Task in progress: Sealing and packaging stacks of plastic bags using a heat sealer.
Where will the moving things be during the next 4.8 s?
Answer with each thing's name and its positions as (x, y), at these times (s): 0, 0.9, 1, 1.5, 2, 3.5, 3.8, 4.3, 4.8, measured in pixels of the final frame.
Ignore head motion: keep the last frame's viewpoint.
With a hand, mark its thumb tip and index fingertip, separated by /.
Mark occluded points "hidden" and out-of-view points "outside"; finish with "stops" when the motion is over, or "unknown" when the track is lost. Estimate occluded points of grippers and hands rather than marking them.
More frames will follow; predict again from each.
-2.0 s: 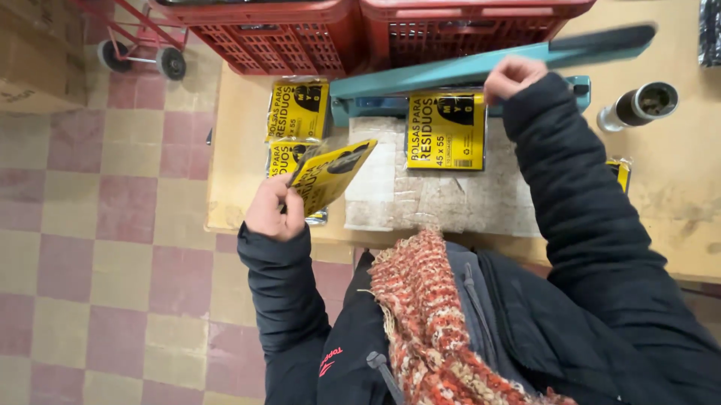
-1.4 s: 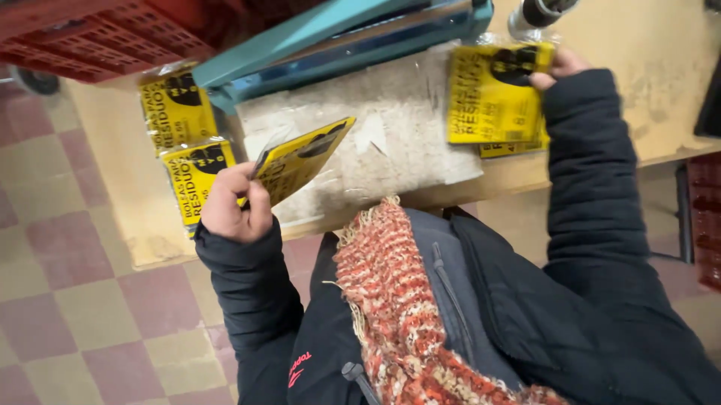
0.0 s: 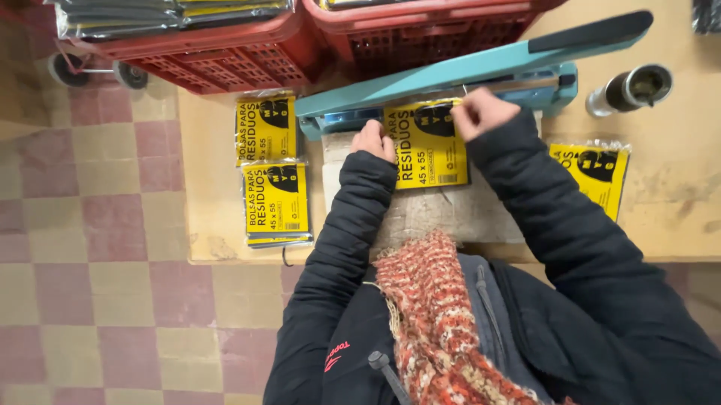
teal heat sealer arm: (479, 65) (451, 80) (449, 79) (457, 77) (474, 100) (461, 79) (461, 79) (461, 79) (440, 99)
yellow garbage bag pack: (427, 145) (591, 177) stops
yellow garbage bag pack: (266, 128) (266, 128) (266, 128) (261, 121) (251, 169) (416, 163) (422, 149) (425, 151) (427, 152)
left hand: (385, 135)/(381, 132) (265, 129)/(254, 132) (247, 133)/(229, 134) (228, 125)/(224, 129) (211, 163)/(210, 164) (378, 164)/(370, 162) (385, 142)/(378, 143) (385, 140)/(378, 129) (389, 140)/(382, 136)
right hand: (461, 97)/(470, 98) (448, 82)/(456, 70) (445, 82)/(454, 70) (447, 81)/(454, 66) (470, 80)/(475, 69) (452, 136)/(456, 131) (458, 120)/(468, 112) (446, 107)/(444, 102) (434, 91)/(442, 73)

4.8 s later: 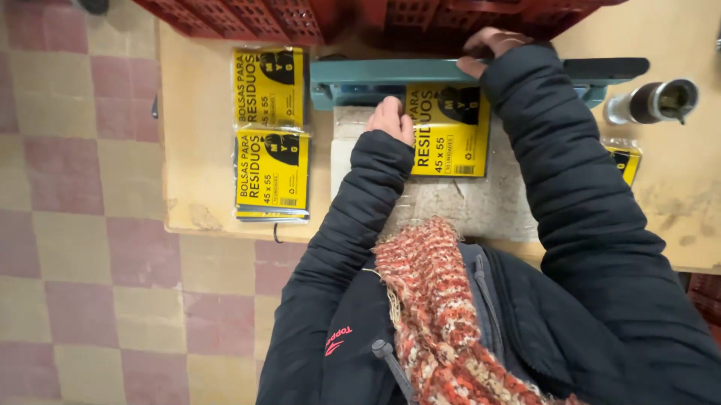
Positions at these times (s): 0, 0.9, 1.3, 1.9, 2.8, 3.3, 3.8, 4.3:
teal heat sealer arm: (479, 71) (499, 54) (502, 65) (517, 53) (517, 53) (517, 53) (512, 43) (480, 72)
yellow garbage bag pack: (448, 129) (455, 124) (455, 124) (442, 128) (633, 170) stops
yellow garbage bag pack: (269, 88) (264, 84) (280, 82) (361, 173) (453, 169) (443, 123) (438, 121) (444, 132)
left hand: (406, 112)/(400, 106) (231, 78)/(224, 77) (237, 85)/(232, 89) (285, 172)/(283, 159) (400, 157)/(395, 154) (400, 110)/(398, 102) (398, 111)/(395, 101) (389, 122)/(387, 116)
right hand: (462, 62)/(472, 42) (470, 53)/(479, 41) (476, 54)/(482, 42) (472, 115)/(488, 98) (484, 135)/(479, 129) (478, 71)/(486, 68) (475, 40)/(485, 27) (471, 67)/(480, 55)

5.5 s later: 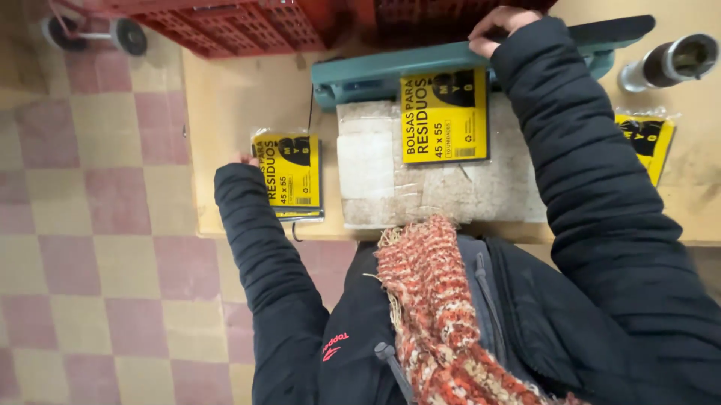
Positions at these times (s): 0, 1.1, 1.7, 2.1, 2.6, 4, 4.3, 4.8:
teal heat sealer arm: (482, 53) (510, 20) (510, 20) (510, 20) (510, 20) (491, 75) (502, 66) (518, 27)
yellow garbage bag pack: (445, 116) (610, 145) (651, 152) stops
yellow garbage bag pack: (286, 171) (453, 155) (446, 134) (444, 115) (446, 116) (459, 133) (459, 133) (461, 117)
yellow garbage bag pack: hidden (288, 175) (288, 175) (288, 175) (288, 175) (288, 175) (287, 187) (269, 192)
left hand: (257, 157)/(252, 157) (388, 149)/(391, 147) (397, 99)/(401, 104) (396, 81)/(385, 86) (397, 82)/(390, 84) (260, 172)/(250, 174) (252, 174)/(248, 175) (236, 180)/(235, 179)
right hand: (474, 39)/(477, 30) (632, 133)/(663, 128) (488, 85)/(488, 85) (486, 60)/(494, 58) (487, 40)/(484, 38) (481, 60)/(491, 52) (481, 49)/(491, 41) (498, 81)/(510, 77)

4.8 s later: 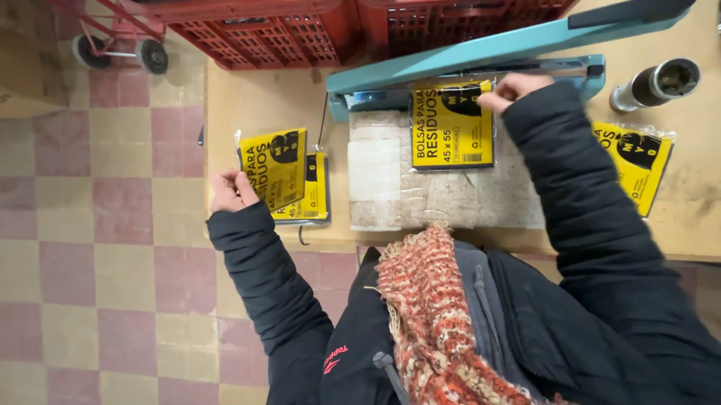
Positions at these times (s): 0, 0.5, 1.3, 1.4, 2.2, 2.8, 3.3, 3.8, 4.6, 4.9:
teal heat sealer arm: (507, 46) (507, 46) (507, 46) (507, 46) (479, 49) (468, 57) (479, 56) (482, 48) (449, 20) (449, 20)
yellow garbage bag pack: (452, 125) (528, 136) (617, 140) (617, 140) (617, 140) (617, 140) (617, 140) (617, 140) hidden hidden
yellow garbage bag pack: (274, 169) (406, 149) (442, 120) (443, 117) (442, 112) (452, 112) (452, 112) (452, 112) (569, 143) (585, 137)
yellow garbage bag pack: (304, 191) (304, 191) (304, 191) (304, 191) (304, 191) (304, 191) (304, 191) (293, 173) (281, 168) (276, 154)
left hand: (240, 175)/(239, 175) (319, 164)/(315, 162) (396, 115)/(391, 114) (396, 112)/(394, 107) (405, 112)/(402, 98) (301, 164)/(290, 158) (259, 183)/(254, 187) (260, 178)/(258, 180) (259, 192)/(249, 196) (260, 177)/(250, 182)
right hand: (486, 96)/(496, 93) (557, 133)/(570, 113) (468, 96)/(477, 87) (469, 93)/(481, 81) (449, 52)/(458, 38) (470, 66)/(477, 56) (467, 66)/(475, 55) (471, 53)/(474, 42) (584, 129)/(587, 109) (596, 123)/(601, 110)

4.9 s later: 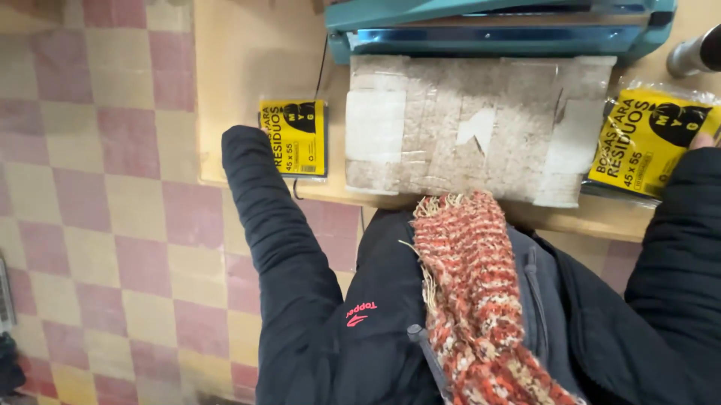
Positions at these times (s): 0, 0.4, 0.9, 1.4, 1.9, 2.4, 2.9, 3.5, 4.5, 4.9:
teal heat sealer arm: (496, 3) (496, 3) (496, 3) (496, 3) (608, 6) (536, 43) (547, 56) (564, 49) (585, 19) (585, 19)
yellow garbage bag pack: (650, 143) (706, 161) (706, 161) (706, 161) (706, 161) (706, 161) (706, 161) (706, 161) (706, 161) hidden
yellow garbage bag pack: (292, 136) (302, 138) (423, 121) (484, 106) (490, 101) (488, 111) (509, 116) (509, 116) (593, 145) (708, 161)
yellow garbage bag pack: hidden hidden (305, 161) (305, 161) (305, 161) (305, 161) (312, 170) (316, 163) (438, 158) (485, 154)
left hand: (274, 149)/(263, 154) (282, 127)/(272, 130) (369, 135)/(365, 119) (431, 73)/(419, 75) (435, 71)/(426, 67) (434, 88)/(422, 89) (296, 162)/(271, 161) (290, 155)/(287, 147) (381, 149)/(379, 145) (433, 132)/(433, 129)
right hand: (663, 119)/(673, 104) (609, 111)/(617, 111) (467, 131)/(468, 89) (520, 88)/(532, 51) (533, 28)/(542, 20) (513, 52)/(526, 28) (516, 69)/(528, 55) (527, 47)/(539, 31) (616, 147)/(637, 125) (555, 150)/(571, 117)

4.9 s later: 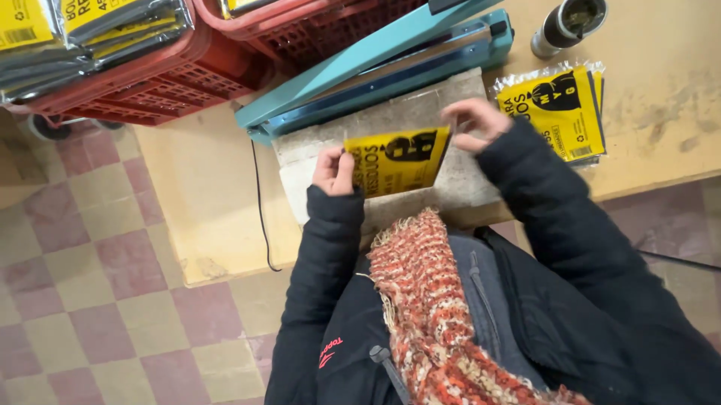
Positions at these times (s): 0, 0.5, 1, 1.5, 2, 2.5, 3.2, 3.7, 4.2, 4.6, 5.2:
teal heat sealer arm: (389, 42) (389, 42) (392, 33) (385, 55) (392, 40) (401, 41) (383, 54) (383, 54) (383, 54) (383, 54) (377, 66)
yellow garbage bag pack: (395, 162) (388, 123) (392, 119) (389, 121) (389, 122) (389, 122) (402, 123) (519, 128) (550, 127) stops
yellow garbage bag pack: hidden hidden hidden hidden hidden hidden (356, 184) (340, 189) (379, 154) (383, 128) (390, 131)
left hand: (348, 158)/(349, 155) (346, 112)/(340, 113) stops
right hand: (457, 140)/(459, 109) (410, 84)/(426, 64) (376, 45)/(386, 27) (391, 63)/(401, 42) (383, 63)/(394, 45) (385, 60)/(395, 42) (423, 104)/(437, 86) (545, 109)/(543, 81) (416, 130)/(413, 113) (405, 93)/(405, 67) (367, 60)/(377, 43)

